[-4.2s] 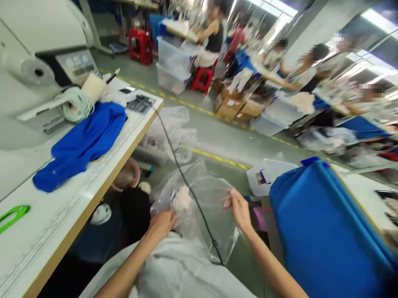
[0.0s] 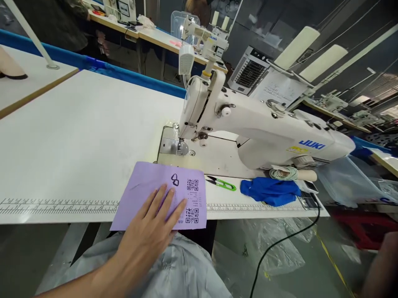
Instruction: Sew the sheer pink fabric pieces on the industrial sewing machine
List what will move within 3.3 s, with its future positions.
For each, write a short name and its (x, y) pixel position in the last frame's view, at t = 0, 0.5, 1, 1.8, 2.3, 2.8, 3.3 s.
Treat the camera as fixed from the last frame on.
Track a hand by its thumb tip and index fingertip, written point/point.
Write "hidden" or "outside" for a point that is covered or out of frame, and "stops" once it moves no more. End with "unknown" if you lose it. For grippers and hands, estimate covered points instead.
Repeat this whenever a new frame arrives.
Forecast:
purple paper card with QR codes: (163, 197) (160, 209) (157, 196) (150, 209) stops
long black pencil: hidden (209, 240) (232, 182) (217, 193) (216, 196) stops
left hand: (179, 227)/(186, 201) (165, 247)/(162, 206) (173, 229)/(177, 201) (164, 230)/(176, 206) (164, 231)/(175, 206) stops

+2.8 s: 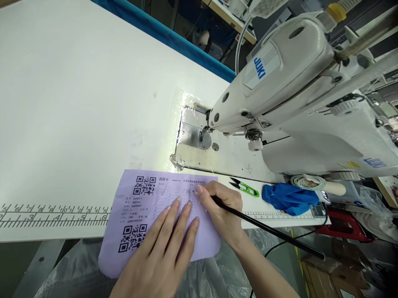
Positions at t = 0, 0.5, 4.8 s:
long black pencil: (260, 224) (260, 223) (358, 196)
right hand: (200, 188)/(205, 205) (199, 188)/(205, 205) outside

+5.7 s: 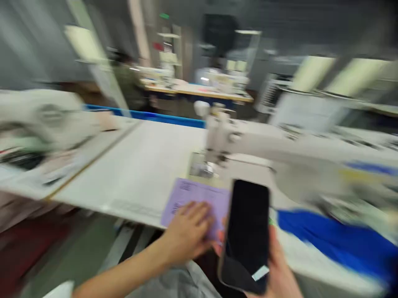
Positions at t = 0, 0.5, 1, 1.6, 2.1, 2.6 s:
purple paper card with QR codes: (194, 207) (189, 202) (184, 198) (185, 201) stops
smartphone: hidden hidden (217, 228) (219, 236) (211, 233) (206, 231)

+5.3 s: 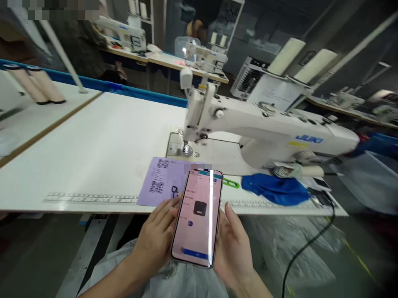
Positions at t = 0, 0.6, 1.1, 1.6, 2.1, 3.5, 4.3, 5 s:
smartphone: (198, 217) (207, 221) (205, 220) (204, 219) (204, 217) (203, 216) (204, 219) (205, 216)
right hand: (223, 200)/(200, 191) (228, 208)/(212, 200) (223, 213)/(210, 209) unknown

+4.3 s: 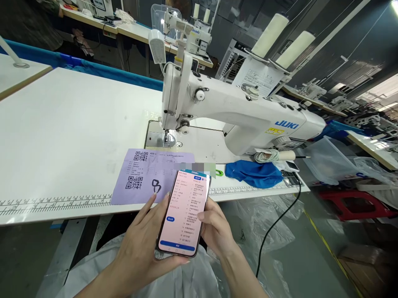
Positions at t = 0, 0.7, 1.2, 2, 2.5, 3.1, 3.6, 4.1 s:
smartphone: (185, 213) (186, 209) (184, 200) (184, 204) (182, 206) (177, 212) (184, 206) (187, 200)
left hand: (187, 248)/(170, 198) (184, 244)/(170, 198) (174, 237)/(166, 192) (174, 240)/(166, 193) (169, 223)/(161, 186) (176, 192)/(177, 180) (162, 223)/(163, 189) (173, 240)/(174, 198)
right hand: (196, 215)/(186, 193) (203, 209)/(189, 189) (200, 199)/(187, 181) (191, 207)/(186, 190) (187, 209)/(184, 190) (182, 217)/(177, 194) (190, 207)/(185, 192) (192, 199)/(190, 189)

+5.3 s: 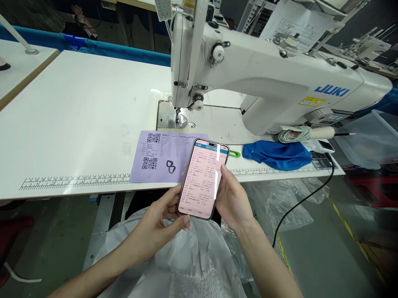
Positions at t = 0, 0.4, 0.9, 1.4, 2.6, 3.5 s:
smartphone: (203, 179) (203, 178) (202, 179) (202, 179) (217, 180) (242, 155)
blue cloth: (277, 155) (277, 155) (277, 155) (277, 155) (277, 155) (281, 146)
left hand: (192, 212)/(193, 185) (191, 208)/(192, 185) (195, 212)/(192, 185) (197, 212)/(190, 181) (207, 202)/(187, 157) (239, 168)/(231, 128)
right hand: (220, 163)/(203, 158) (219, 163)/(202, 159) (218, 163)/(202, 160) (217, 166)/(205, 161) (243, 180)/(227, 165) (294, 138)/(286, 136)

